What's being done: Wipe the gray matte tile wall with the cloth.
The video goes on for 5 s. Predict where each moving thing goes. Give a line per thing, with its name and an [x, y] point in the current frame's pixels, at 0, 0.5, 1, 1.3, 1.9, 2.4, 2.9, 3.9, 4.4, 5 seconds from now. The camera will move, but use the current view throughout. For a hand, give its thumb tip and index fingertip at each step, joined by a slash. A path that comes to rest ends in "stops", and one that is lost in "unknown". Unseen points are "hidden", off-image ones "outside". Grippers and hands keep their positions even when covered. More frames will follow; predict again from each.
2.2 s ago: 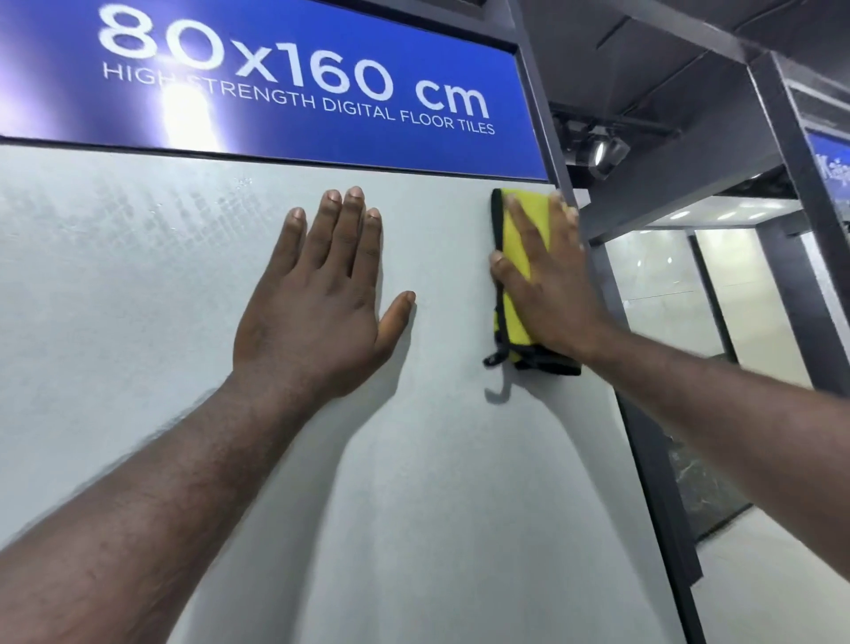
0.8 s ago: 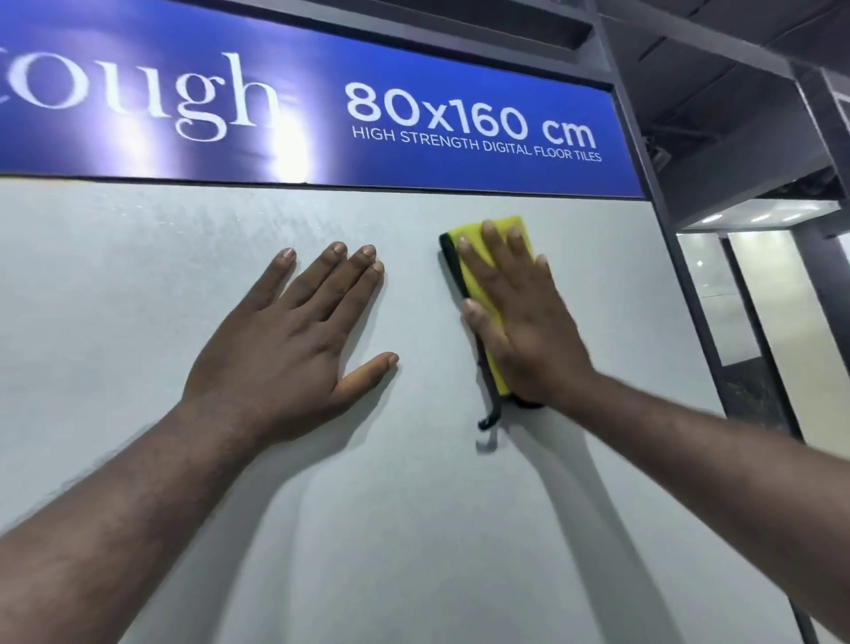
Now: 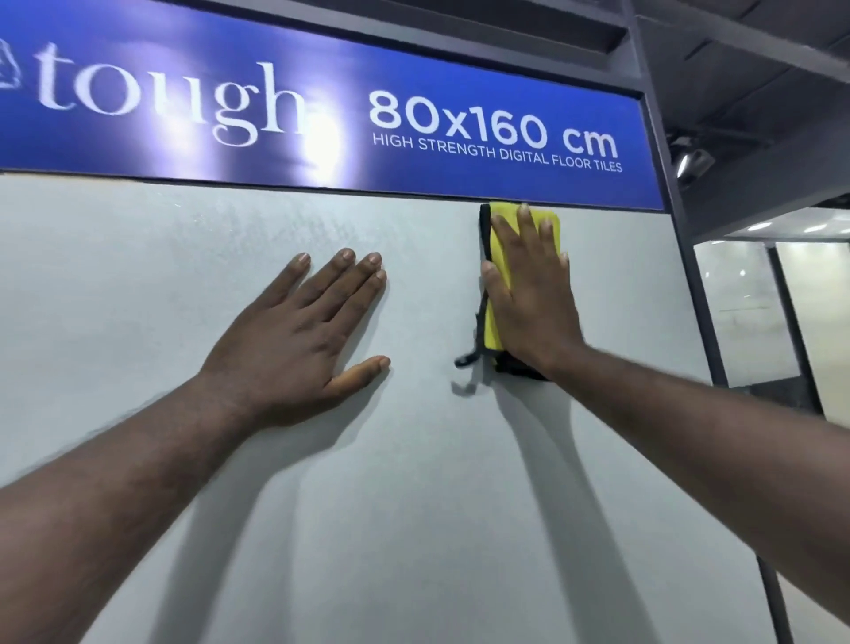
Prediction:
yellow cloth with black trim: [522, 289] [371, 281] [209, 348] [285, 307] [92, 350] outside outside outside outside outside
left hand: [374, 354]/[366, 267] [191, 396]/[209, 293] [36, 408]/[56, 282] [39, 401]/[12, 263] outside outside outside outside unknown
right hand: [489, 265]/[497, 216] [325, 265]/[333, 203] [182, 327]/[182, 253] [230, 271]/[256, 207] [56, 346]/[58, 261] outside outside outside outside outside

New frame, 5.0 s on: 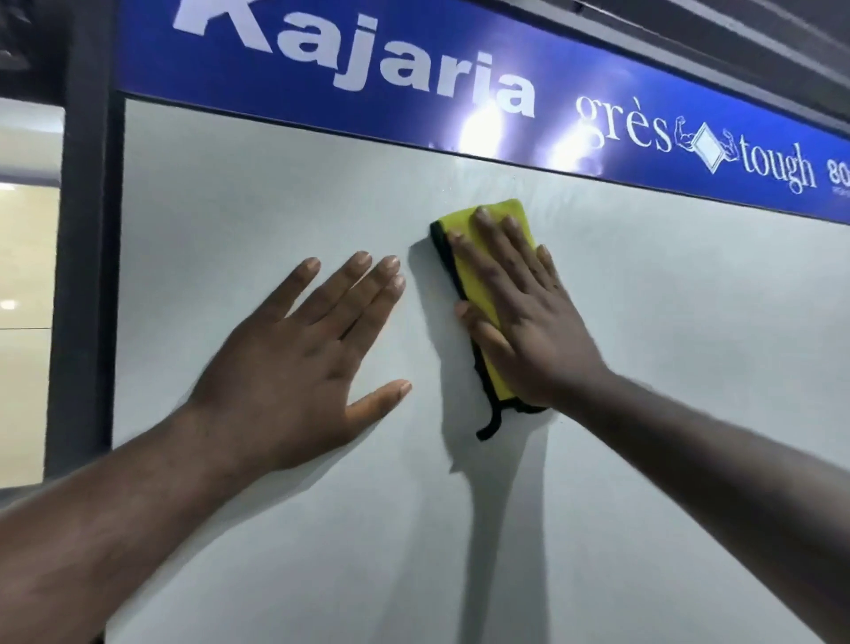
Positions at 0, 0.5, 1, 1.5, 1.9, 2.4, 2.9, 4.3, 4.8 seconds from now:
yellow cloth with black trim: [498, 305] [451, 306] [325, 276] [250, 263] [271, 324] [215, 378] [220, 418] [557, 443] [616, 439]
left hand: [394, 377]/[383, 272] [261, 385]/[234, 258] [124, 417]/[45, 309] [62, 437]/[7, 351] [68, 438]/[35, 357] [67, 436]/[33, 359] [99, 444]/[64, 356] [454, 435]/[427, 325] [488, 440]/[463, 335]
right hand: [468, 306]/[468, 237] [420, 276]/[432, 202] [281, 236]/[310, 161] [195, 216]/[215, 139] [226, 282]/[259, 206] [179, 333]/[215, 251] [185, 404]/[202, 316] [543, 429]/[540, 348] [592, 430]/[582, 357]

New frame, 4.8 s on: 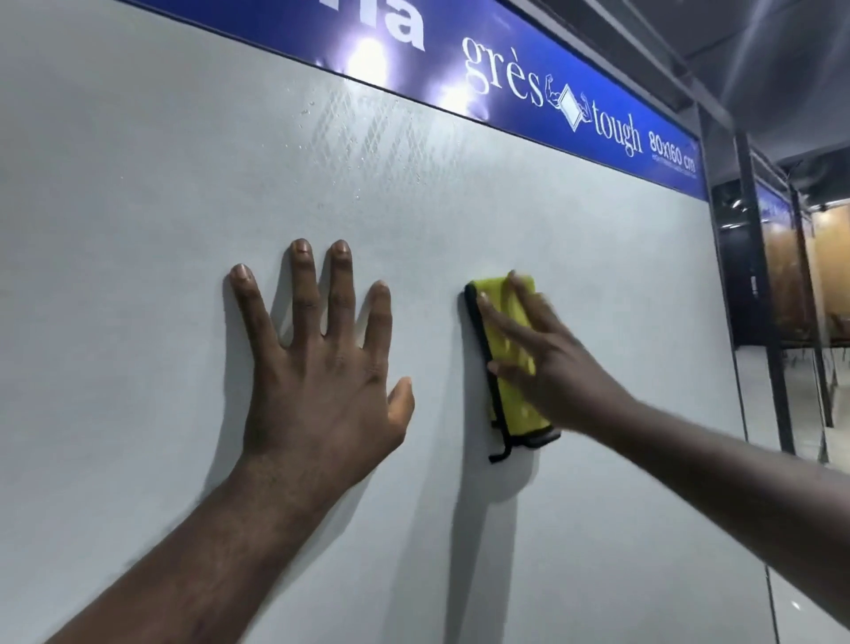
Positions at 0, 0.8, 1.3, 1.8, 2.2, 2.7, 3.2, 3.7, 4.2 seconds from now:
yellow cloth with black trim: [513, 360] [580, 315] [590, 318] [605, 300] [629, 297] [653, 292] [653, 282] [659, 285] [673, 282]
left hand: [403, 373]/[371, 271] [527, 327]/[503, 260] [531, 330]/[515, 264] [532, 337]/[512, 270] [563, 315]/[538, 253] [600, 291]/[578, 238] [603, 299]/[587, 245] [614, 305]/[598, 249] [649, 287]/[634, 242]
right hand: [492, 356]/[482, 290] [572, 326]/[562, 281] [583, 320]/[573, 273] [591, 291]/[590, 243] [614, 294]/[620, 248] [631, 278]/[638, 243] [637, 268]/[643, 236] [639, 279]/[644, 248] [661, 274]/[665, 245]

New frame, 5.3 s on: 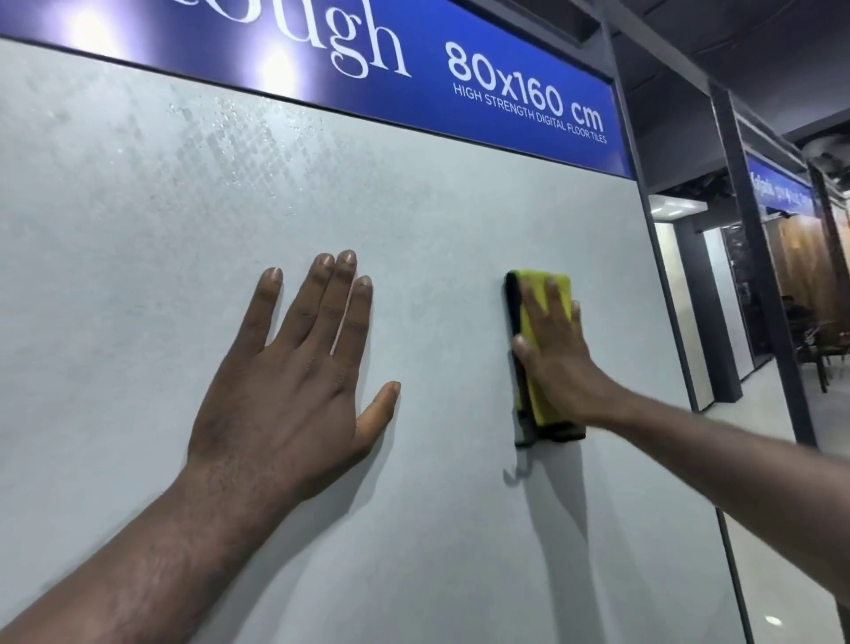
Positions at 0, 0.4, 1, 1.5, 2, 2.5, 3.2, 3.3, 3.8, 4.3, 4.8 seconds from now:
yellow cloth with black trim: [545, 356] [583, 323] [612, 279] [631, 299] [669, 290] [673, 315] [652, 279] [670, 318] [680, 345] [665, 371] [687, 431]
left hand: [389, 376]/[354, 273] [469, 347]/[435, 259] [553, 305]/[525, 235] [596, 303]/[574, 241] [594, 304]/[571, 242] [601, 302]/[575, 240] [610, 302]/[580, 239] [610, 303]/[580, 240] [614, 324]/[595, 260] [637, 380]/[627, 320] [665, 447]/[662, 390]
right hand: [516, 320]/[533, 272] [562, 299]/[566, 253] [596, 277]/[593, 237] [621, 301]/[616, 263] [652, 280]/[657, 255] [660, 297]/[662, 269] [650, 284]/[659, 257] [661, 312]/[667, 293] [657, 343]/[661, 314] [646, 376]/[654, 343] [677, 432]/[690, 400]

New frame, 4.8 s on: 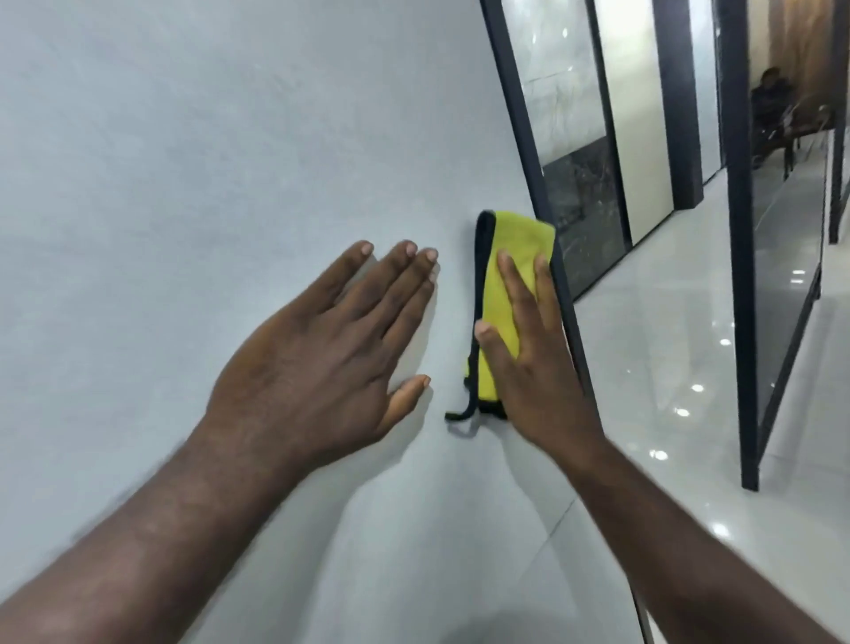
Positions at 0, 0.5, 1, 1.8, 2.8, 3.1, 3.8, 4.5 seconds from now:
yellow cloth with black trim: [510, 313] [570, 392] [586, 479] [564, 501] [435, 599] [431, 481] [325, 197] [296, 45]
left hand: [432, 369]/[430, 257] [470, 405]/[481, 310] [478, 411]/[480, 312] [475, 419]/[478, 318] [186, 492]/[175, 357] [148, 510]/[122, 385] outside outside
right hand: [493, 318]/[520, 257] [551, 391]/[581, 339] [564, 482]/[600, 445] [546, 506]/[583, 470] [407, 563]/[449, 497] [402, 462]/[440, 385] [264, 196]/[245, 69] [245, 20]/outside

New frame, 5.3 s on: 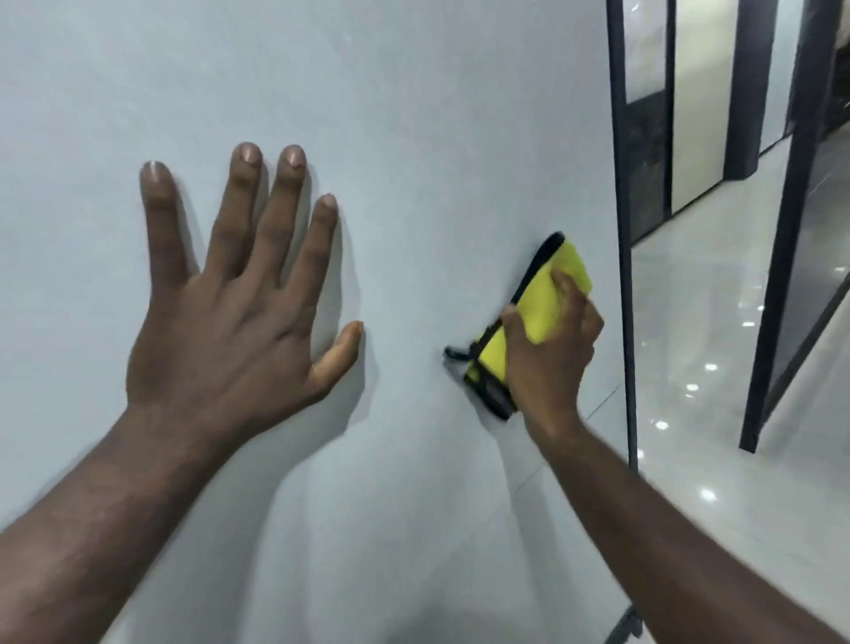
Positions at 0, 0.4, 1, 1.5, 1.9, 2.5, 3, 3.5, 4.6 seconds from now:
yellow cloth with black trim: [530, 324] [527, 479] [521, 467] [512, 455] [400, 291] [154, 27] [179, 18] [304, 283] [415, 550]
left hand: [347, 317]/[308, 188] [410, 426]/[418, 346] [407, 428]/[415, 352] [337, 408]/[348, 340] outside outside outside [117, 389]/[31, 238] [300, 538]/[319, 467]
right hand: [501, 311]/[549, 271] [504, 463]/[559, 442] [502, 461]/[555, 435] [479, 434]/[531, 395] [361, 272]/[393, 182] [143, 44]/outside [98, 2]/outside [283, 276]/[304, 190] [412, 548]/[454, 503]

